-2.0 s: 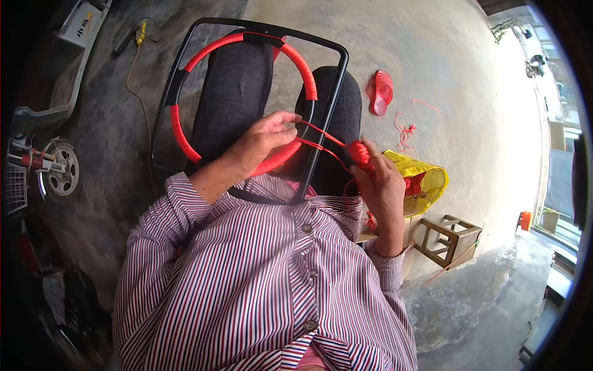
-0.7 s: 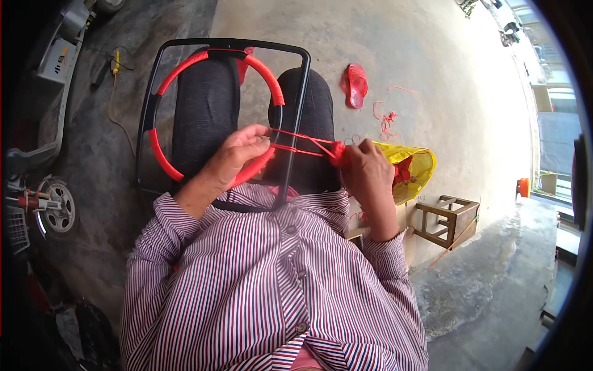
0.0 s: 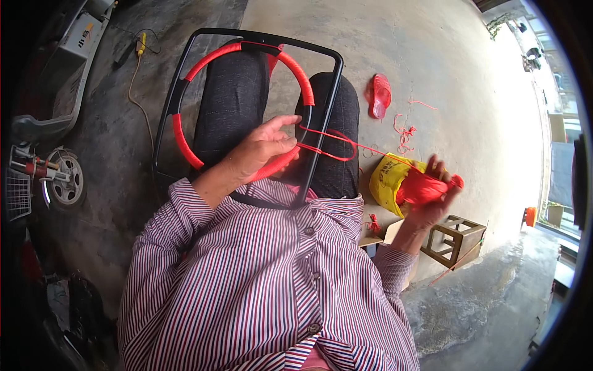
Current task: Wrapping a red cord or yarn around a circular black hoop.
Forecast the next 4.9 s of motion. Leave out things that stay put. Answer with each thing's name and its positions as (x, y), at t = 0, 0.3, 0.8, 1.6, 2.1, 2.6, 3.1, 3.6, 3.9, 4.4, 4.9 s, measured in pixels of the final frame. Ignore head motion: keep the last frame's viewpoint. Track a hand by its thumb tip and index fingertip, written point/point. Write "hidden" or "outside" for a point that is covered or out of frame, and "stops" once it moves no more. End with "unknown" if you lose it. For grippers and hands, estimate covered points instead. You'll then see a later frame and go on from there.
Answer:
bundle of red cord: (426, 188) (439, 207) (360, 178) (380, 136) (294, 101) (364, 157) (355, 175) (378, 183) (456, 201) (333, 185) (301, 145)
left hand: (294, 140)/(298, 123) (296, 142)/(299, 116) (294, 137)/(297, 139) (293, 134)/(303, 135) (288, 145)/(301, 130) (292, 140)/(301, 139) (301, 146)/(306, 140) (295, 145)/(299, 138) (293, 128)/(304, 135) (290, 123)/(309, 130) (288, 142)/(294, 116)
right hand: (461, 190)/(448, 176) (461, 197)/(456, 195) (344, 171)/(356, 173) (372, 136)/(385, 119) (329, 145)/(337, 130) (400, 168)/(390, 149) (342, 164)/(341, 146) (371, 172)/(371, 165) (472, 196)/(467, 196) (319, 184)/(315, 145) (298, 151)/(300, 110)

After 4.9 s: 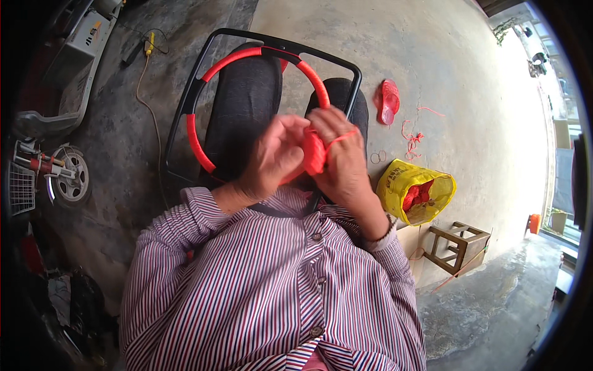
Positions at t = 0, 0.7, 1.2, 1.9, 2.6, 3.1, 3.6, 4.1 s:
black metal frame with red-wrapped hoop: (258, 119) (265, 119) (256, 117) (240, 125) (242, 123) (243, 119) stops
bundle of red cord: (313, 151) (359, 190) (378, 181) (336, 191) (367, 193) (411, 174) (313, 120) (315, 134)
left hand: (302, 149)/(307, 122) (301, 130)/(313, 129) (308, 150)/(321, 151) (291, 153)/(296, 156) (291, 146)/(301, 146) (293, 143)/(307, 141) (275, 147)/(286, 129) (287, 153)/(299, 145)
right hand: (310, 156)/(313, 116) (365, 187)/(365, 182) (377, 167)/(372, 154) (329, 202)/(336, 191) (365, 182)/(361, 173) (426, 160)/(424, 152) (331, 144)/(354, 121) (326, 160)/(334, 137)

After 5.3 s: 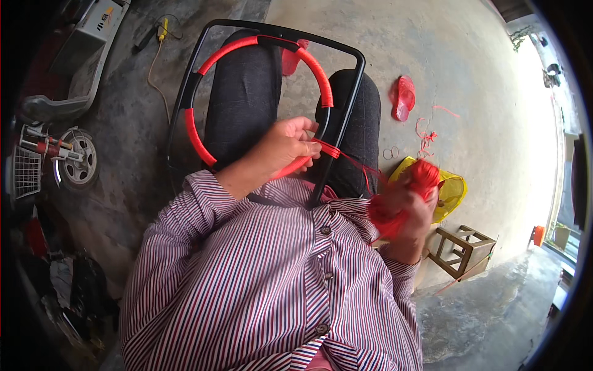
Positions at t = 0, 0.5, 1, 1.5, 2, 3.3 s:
bundle of red cord: (405, 197) (339, 187) (312, 133) (374, 167) (446, 194) (369, 178)
left hand: (317, 147)/(318, 140) (308, 112)/(328, 119) (304, 130)/(303, 97) (295, 112)/(307, 113) (316, 117)/(333, 123) (304, 141)/(319, 142)
right hand: (406, 191)/(406, 178) (339, 199)/(330, 164) (316, 149)/(325, 106) (379, 173)/(378, 164) (467, 181)/(463, 170) (351, 162)/(352, 151)

